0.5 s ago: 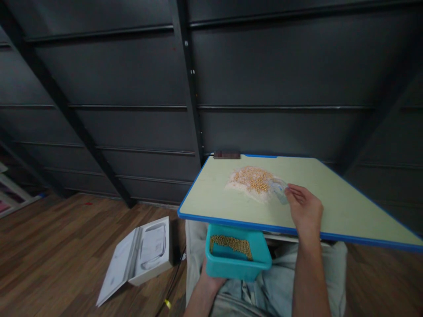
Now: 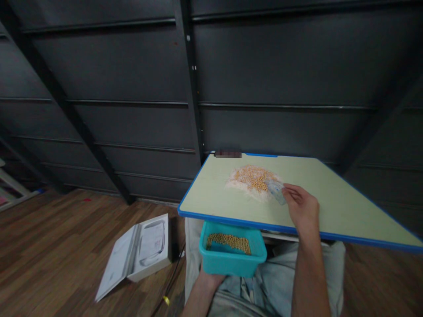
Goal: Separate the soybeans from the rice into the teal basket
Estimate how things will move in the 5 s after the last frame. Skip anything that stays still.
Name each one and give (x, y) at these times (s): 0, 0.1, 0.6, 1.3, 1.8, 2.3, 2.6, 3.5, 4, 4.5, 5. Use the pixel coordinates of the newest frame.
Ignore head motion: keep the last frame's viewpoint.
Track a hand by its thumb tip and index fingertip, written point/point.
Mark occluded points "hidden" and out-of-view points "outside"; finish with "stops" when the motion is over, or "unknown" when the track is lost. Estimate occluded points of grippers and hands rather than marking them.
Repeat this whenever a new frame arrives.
clear plastic protractor: (276, 190) (275, 190) (273, 191) (269, 194) (266, 194) (264, 195) (262, 197) (251, 213) (256, 198) (268, 189) (264, 191)
right hand: (283, 189)/(281, 187) (282, 189)/(281, 188) (280, 189)/(279, 187) (275, 190)/(275, 188) (273, 190)/(271, 189) (270, 191)/(269, 189) (269, 193)/(267, 191) (260, 208)/(257, 205) (264, 198)/(260, 192) (275, 189)/(273, 184) (271, 191)/(269, 187)

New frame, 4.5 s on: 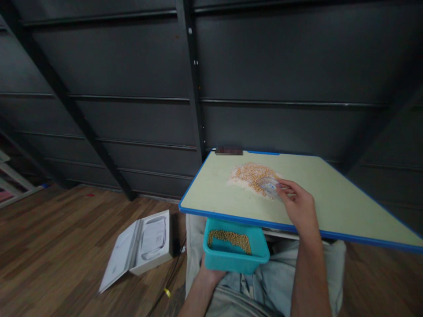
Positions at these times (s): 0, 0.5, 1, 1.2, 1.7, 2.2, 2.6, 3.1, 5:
clear plastic protractor: (270, 187) (266, 189) (262, 191) (262, 192) (262, 192) (261, 193) (260, 195) (259, 197) (252, 205)
right hand: (277, 187)/(276, 182) (273, 189)/(271, 185) (271, 191)/(269, 186) (270, 192)/(268, 187) (270, 192)/(268, 187) (269, 193)/(267, 188) (268, 193)/(267, 189) (266, 195)/(265, 190) (260, 203)/(258, 200)

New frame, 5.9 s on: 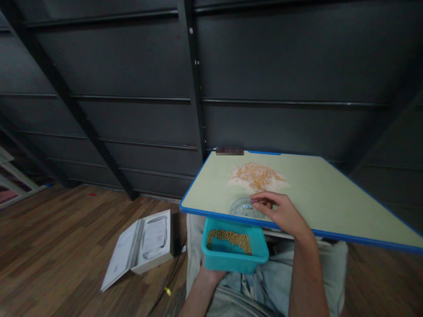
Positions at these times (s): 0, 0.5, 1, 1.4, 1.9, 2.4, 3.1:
clear plastic protractor: (246, 208) (258, 190) (268, 187) (266, 188) (262, 189) (260, 191) (256, 194)
left hand: (231, 224)/(245, 219) (220, 232)/(231, 229) stops
right hand: (253, 204)/(250, 202) (267, 189)/(264, 186) (275, 183)/(274, 182) (273, 185)/(272, 184) (270, 187)/(268, 185) (267, 188)/(266, 185) (263, 191)/(261, 188)

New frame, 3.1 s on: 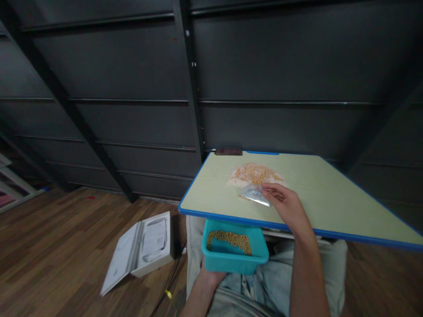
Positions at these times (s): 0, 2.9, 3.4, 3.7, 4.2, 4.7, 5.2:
clear plastic protractor: (254, 195) (237, 192) (229, 203) (234, 200) (254, 190) (265, 187) (261, 188)
right hand: (262, 191)/(260, 188) (244, 194)/(240, 188) (239, 200)/(232, 196) (245, 199)/(239, 195) (265, 191)/(262, 187) (273, 186)/(272, 184) (270, 188)/(268, 185)

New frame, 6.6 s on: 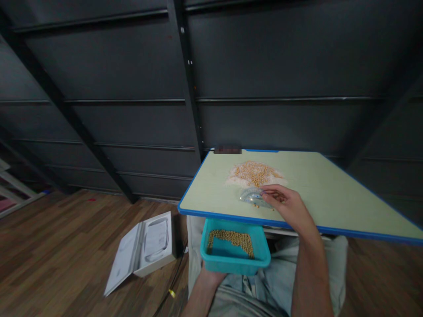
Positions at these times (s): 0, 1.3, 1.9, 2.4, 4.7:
clear plastic protractor: (254, 197) (261, 207) (251, 201) (248, 205) (264, 190)
teal plastic basket: (234, 247) hidden (242, 246) stops
right hand: (262, 195)/(261, 191) (271, 205)/(267, 201) (260, 200)/(257, 197) (257, 202)/(254, 199) (272, 188)/(271, 185)

